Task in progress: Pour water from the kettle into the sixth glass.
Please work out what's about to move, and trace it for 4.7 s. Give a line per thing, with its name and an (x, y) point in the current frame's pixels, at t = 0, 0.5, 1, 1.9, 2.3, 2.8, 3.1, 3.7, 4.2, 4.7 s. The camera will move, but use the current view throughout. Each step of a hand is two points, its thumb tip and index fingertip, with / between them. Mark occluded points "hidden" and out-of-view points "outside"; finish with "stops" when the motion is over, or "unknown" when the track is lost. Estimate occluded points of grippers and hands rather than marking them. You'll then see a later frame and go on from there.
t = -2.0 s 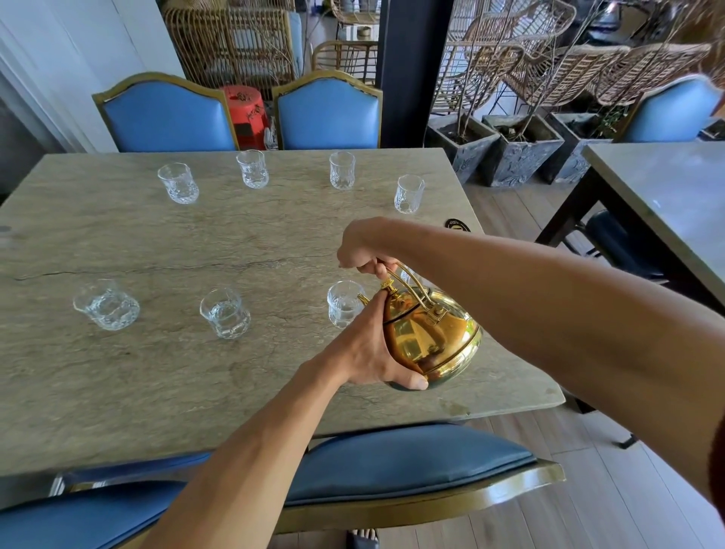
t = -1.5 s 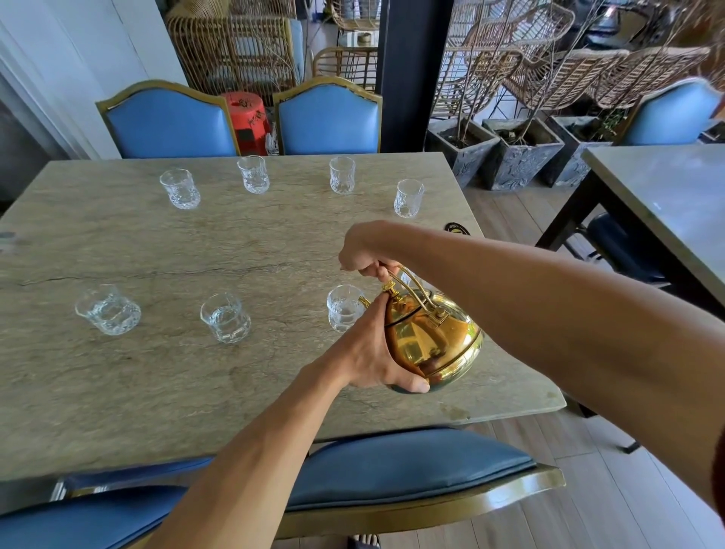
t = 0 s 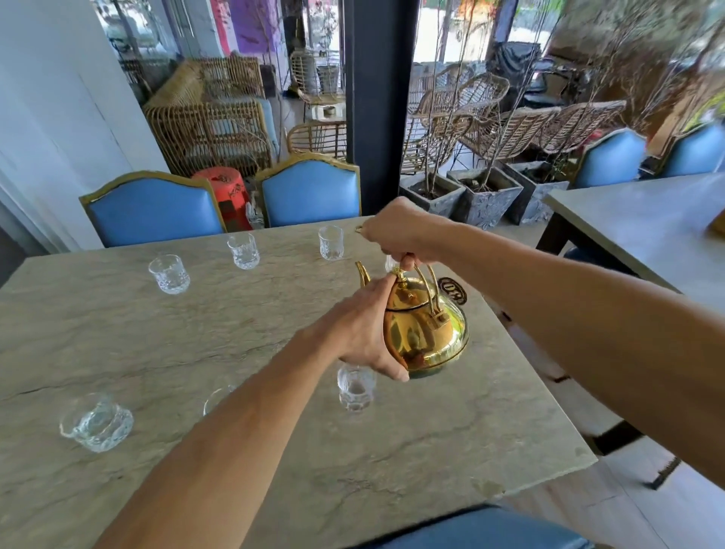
gold metal kettle: (420, 325) (369, 263) (356, 250) (357, 248) (359, 246) stops
left hand: (409, 381)/(402, 274) (356, 300)/(365, 228) (346, 278)/(351, 223) (343, 263)/(352, 227) (344, 256)/(353, 227) (344, 253)/(354, 227) stops
right hand: (371, 232)/(376, 238) (340, 192)/(342, 198) (330, 195)/(330, 199) (327, 203)/(328, 209) stops

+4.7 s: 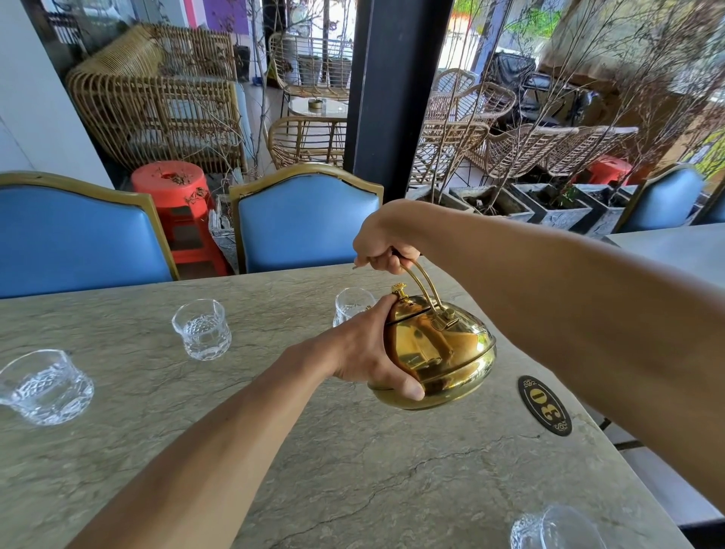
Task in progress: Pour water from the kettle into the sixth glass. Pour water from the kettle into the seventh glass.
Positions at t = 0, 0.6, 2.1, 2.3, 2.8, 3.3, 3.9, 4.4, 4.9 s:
gold metal kettle: (435, 352) (433, 361) (619, 400) (626, 403) (613, 404) (626, 405) (633, 406) (630, 398) (624, 396)
left hand: (424, 391)/(416, 309) (420, 417)/(415, 305) (625, 457)/(588, 354) (651, 461)/(589, 356) (647, 463)/(580, 361) (663, 462)/(586, 362) (676, 465)/(580, 358) (669, 451)/(579, 353) (667, 451)/(576, 353)
right hand: (367, 258)/(364, 269) (382, 256)/(393, 264) (513, 299)/(530, 311) (514, 299)/(532, 311) (514, 302)/(495, 310) (514, 302)/(510, 311) (521, 302)/(532, 314) (512, 298)/(528, 310) (510, 296)/(527, 317)

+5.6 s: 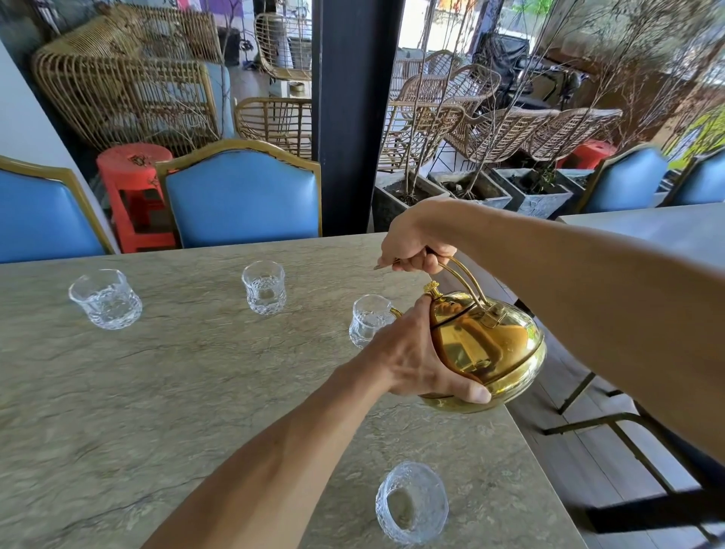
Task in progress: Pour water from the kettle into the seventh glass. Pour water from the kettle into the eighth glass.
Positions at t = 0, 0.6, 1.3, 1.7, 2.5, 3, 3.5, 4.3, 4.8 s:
gold metal kettle: (483, 351) (486, 347) (516, 362) (583, 405) outside outside outside outside outside
left hand: (491, 395)/(454, 313) (493, 390)/(455, 310) (527, 428)/(469, 304) (571, 494)/(520, 302) outside/(576, 513) outside/(542, 539) outside outside outside
right hand: (385, 264)/(401, 272) (384, 264)/(399, 271) (423, 244)/(446, 256) (503, 242)/(544, 272) (537, 463)/(575, 509) (480, 496)/(500, 534) (453, 495)/(477, 528) (440, 484)/(476, 535) (437, 480)/(470, 532)

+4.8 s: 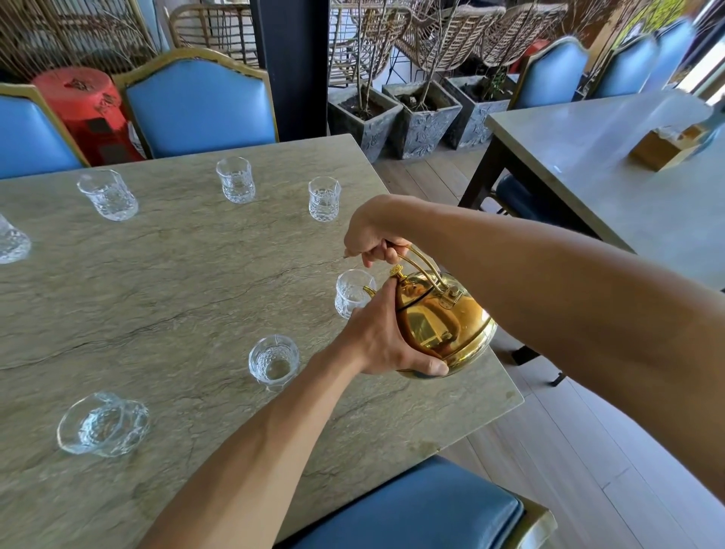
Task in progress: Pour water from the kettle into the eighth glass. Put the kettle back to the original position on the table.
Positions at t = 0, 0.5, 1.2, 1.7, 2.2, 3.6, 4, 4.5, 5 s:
gold metal kettle: (442, 323) (445, 327) (445, 327) (445, 325) (445, 325) (437, 330) (440, 349) outside hidden
left hand: (448, 367)/(417, 293) (453, 372)/(419, 295) (455, 370)/(421, 295) (452, 368)/(419, 294) (452, 369)/(420, 292) (436, 386)/(408, 290) (429, 417)/(412, 283) outside/(303, 453) unknown
right hand: (357, 248)/(373, 264) (357, 253)/(379, 270) (358, 253)/(379, 271) (359, 252)/(381, 267) (358, 251)/(381, 269) (361, 240)/(377, 264) (387, 235)/(394, 261) (167, 456)/(230, 447) unknown

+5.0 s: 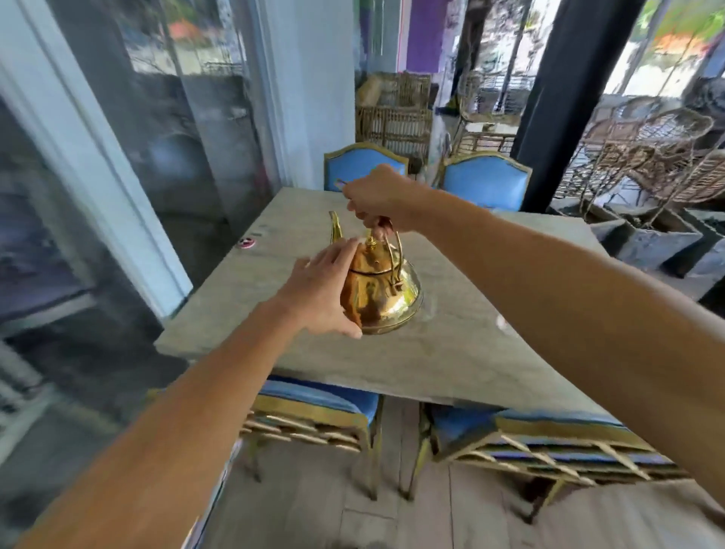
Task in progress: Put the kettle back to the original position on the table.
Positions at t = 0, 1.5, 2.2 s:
gold metal kettle: (376, 288) (260, 244) (261, 245)
left hand: (365, 340)/(361, 234) (266, 252)/(263, 234) (268, 252)/(267, 240)
right hand: (351, 198)/(352, 205) (261, 212)/(253, 208) (263, 215)/(255, 212)

